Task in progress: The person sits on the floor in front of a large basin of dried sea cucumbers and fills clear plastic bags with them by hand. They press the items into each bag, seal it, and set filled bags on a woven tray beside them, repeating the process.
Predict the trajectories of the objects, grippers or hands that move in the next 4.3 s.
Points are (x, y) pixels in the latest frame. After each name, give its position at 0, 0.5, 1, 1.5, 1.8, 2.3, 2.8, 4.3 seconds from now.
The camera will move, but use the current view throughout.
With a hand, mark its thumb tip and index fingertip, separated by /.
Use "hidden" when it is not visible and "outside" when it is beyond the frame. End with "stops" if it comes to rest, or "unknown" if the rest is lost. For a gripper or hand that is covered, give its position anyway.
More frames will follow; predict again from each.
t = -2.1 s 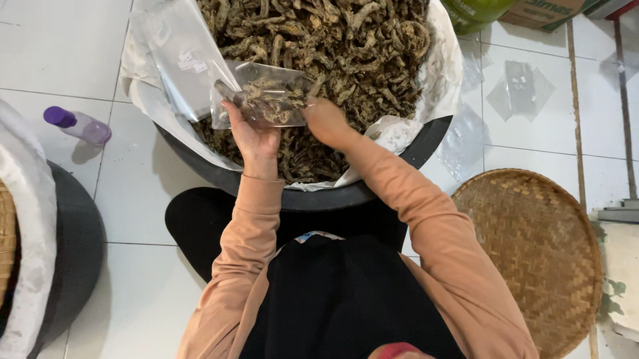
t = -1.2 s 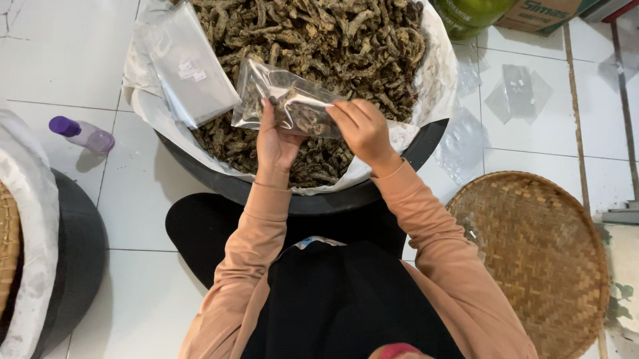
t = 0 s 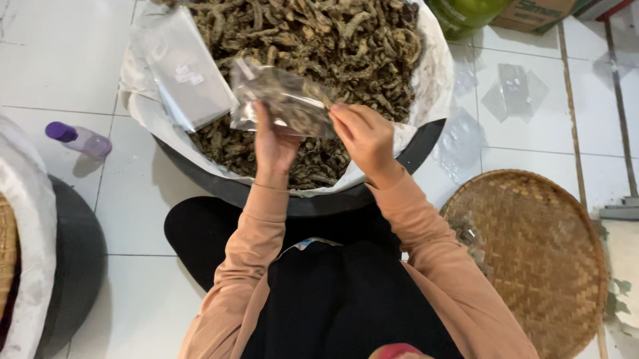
clear plastic bag of sea cucumbers: (284, 102) (429, 100) (472, 228) (479, 217) stops
clear plastic bag of sea cucumbers: hidden hidden hidden hidden (175, 72) (333, 107) (338, 92) (275, 110)
left hand: (259, 107)/(278, 95) (370, 137)/(370, 112) (189, 114)/(191, 87) (182, 110)/(190, 98) (188, 83)/(190, 98) (293, 94)/(301, 100) (313, 104)/(303, 82) (228, 92)/(237, 91)
right hand: (336, 114)/(336, 105) (414, 147)/(443, 123) (484, 221)/(519, 237) (463, 199)/(499, 214) (463, 185)/(489, 185) (342, 147)/(341, 129) (344, 149)/(342, 129) (353, 85)/(345, 71)

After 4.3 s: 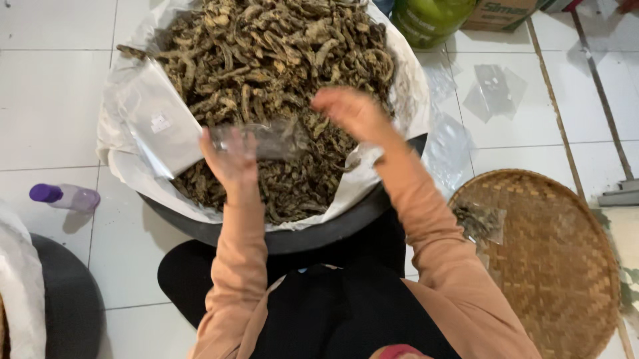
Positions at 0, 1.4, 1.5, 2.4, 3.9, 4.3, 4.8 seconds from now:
clear plastic bag of sea cucumbers: (258, 142) (285, 142) (288, 139) (281, 126) (279, 141) (264, 136) (269, 141)
handful of dried sea cucumbers: hidden (392, 54) (390, 58) (294, 105) hidden hidden hidden
left hand: (208, 132)/(217, 129) (245, 149)/(269, 138) (246, 149)/(271, 137) (241, 153)/(262, 128) (234, 145)/(245, 124) (226, 141)/(241, 124) (232, 140)/(247, 125)
right hand: (331, 109)/(321, 96) (379, 73)/(385, 54) (388, 82)/(379, 51) (304, 123)/(296, 96) (302, 167)/(318, 160) (337, 106)/(338, 104) (351, 88)/(359, 73)

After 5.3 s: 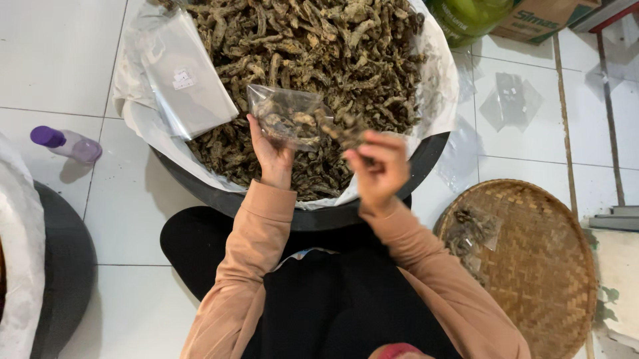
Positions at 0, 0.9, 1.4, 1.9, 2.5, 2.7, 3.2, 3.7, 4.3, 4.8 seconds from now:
clear plastic bag of sea cucumbers: (287, 116) (297, 118) (292, 113) (298, 116) (307, 116) (294, 110) (373, 111) (494, 153) (490, 254) (475, 255)
left hand: (248, 115)/(267, 100) (258, 115)/(275, 102) (252, 112)/(266, 101) (261, 115)/(280, 104) (276, 108)/(299, 100) (273, 107)/(294, 99) (328, 97)/(354, 90) (428, 131)/(448, 130) (484, 210)/(480, 191) (265, 131)/(254, 89)
right hand: (349, 148)/(365, 143) (326, 131)/(325, 119) (392, 101)/(393, 84) (332, 141)/(333, 123) (329, 141)/(321, 136) (324, 141)/(315, 130) (394, 142)/(395, 124) (466, 186)/(478, 180) (475, 265)/(502, 283) (469, 208)/(504, 219)

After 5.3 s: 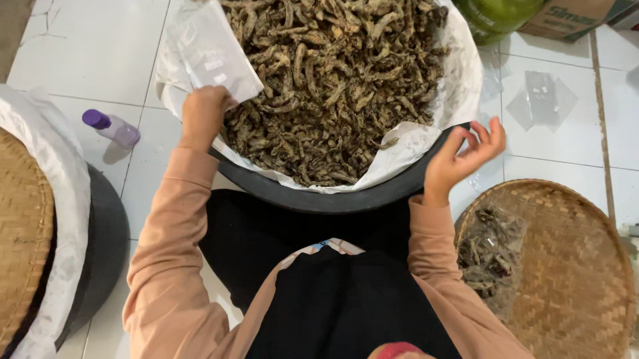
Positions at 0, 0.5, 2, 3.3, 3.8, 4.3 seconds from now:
clear plastic bag of sea cucumbers: hidden (283, 71) (336, 72) (333, 93) (321, 85) (325, 87)
handful of dried sea cucumbers: hidden hidden hidden outside (401, 4) (377, 13)
left hand: (230, 99)/(227, 97) (258, 57)/(272, 58) (338, 110)/(348, 69) (291, 104)/(319, 91) (281, 103)/(307, 86) (284, 97)/(307, 83)
right hand: (461, 131)/(495, 120) (353, 139)/(355, 120) (329, 114)/(327, 81) (421, 15)/(425, 9) (378, 25)/(388, 7) (354, 31)/(365, 16)

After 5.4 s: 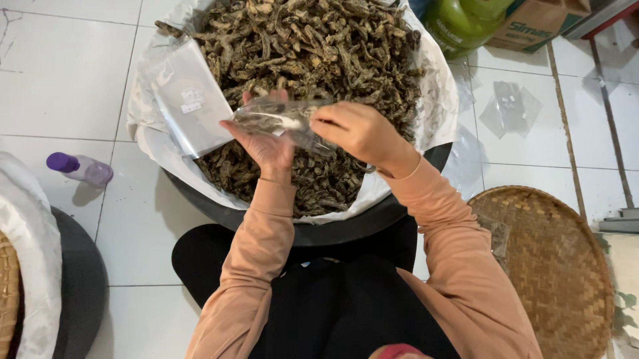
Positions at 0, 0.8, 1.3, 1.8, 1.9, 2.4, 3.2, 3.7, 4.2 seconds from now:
clear plastic bag of sea cucumbers: (285, 122) (259, 106) (258, 107) (255, 101) (243, 98) (254, 101) (300, 108) stops
dried sea cucumber piece: hidden (324, 99) (336, 116) hidden hidden hidden hidden hidden hidden
long dried sea cucumber piece: hidden hidden hidden hidden hidden (313, 87) (373, 105) (348, 92) (336, 118)
left hand: (225, 122)/(250, 92) (215, 118)/(223, 99) (216, 119)/(223, 100) (217, 113)/(228, 92) (203, 117)/(214, 93) (213, 118)/(226, 96) (262, 119)/(276, 104) (270, 116)/(287, 102) (267, 113)/(282, 98)
right hand: (325, 129)/(319, 124) (319, 118)/(317, 103) (363, 124)/(360, 118) (313, 96)/(298, 92) (309, 83)/(308, 66) (315, 105)/(316, 80) (343, 105)/(356, 102) (337, 110)/(334, 91) (350, 123)/(355, 114)

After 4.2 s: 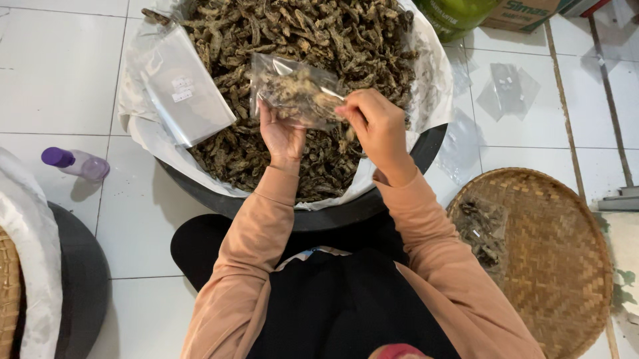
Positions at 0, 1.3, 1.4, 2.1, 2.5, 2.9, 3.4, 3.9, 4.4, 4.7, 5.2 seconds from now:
clear plastic bag of sea cucumbers: (294, 93) (286, 91) (283, 91) (288, 93) (270, 94) (281, 94) (351, 100) (476, 166) (528, 245) (536, 249) (530, 256)
left hand: (260, 102)/(275, 86) (268, 94)/(283, 83) (268, 93)/(282, 83) (274, 96)/(286, 87) (253, 98)/(268, 83) (267, 99)/(284, 88) (340, 107)/(358, 102) (483, 180)/(485, 180) (439, 175)/(433, 157) (437, 189)/(442, 179) (461, 229)/(456, 221)
right hand: (342, 107)/(347, 97) (314, 102)/(305, 80) (312, 103)/(302, 80) (324, 108)/(322, 103) (325, 115)/(321, 102) (344, 108)/(348, 97) (395, 122)/(404, 121) (481, 207)/(514, 191) (477, 183)/(491, 186) (526, 221)/(544, 222) (521, 238)/(525, 241)

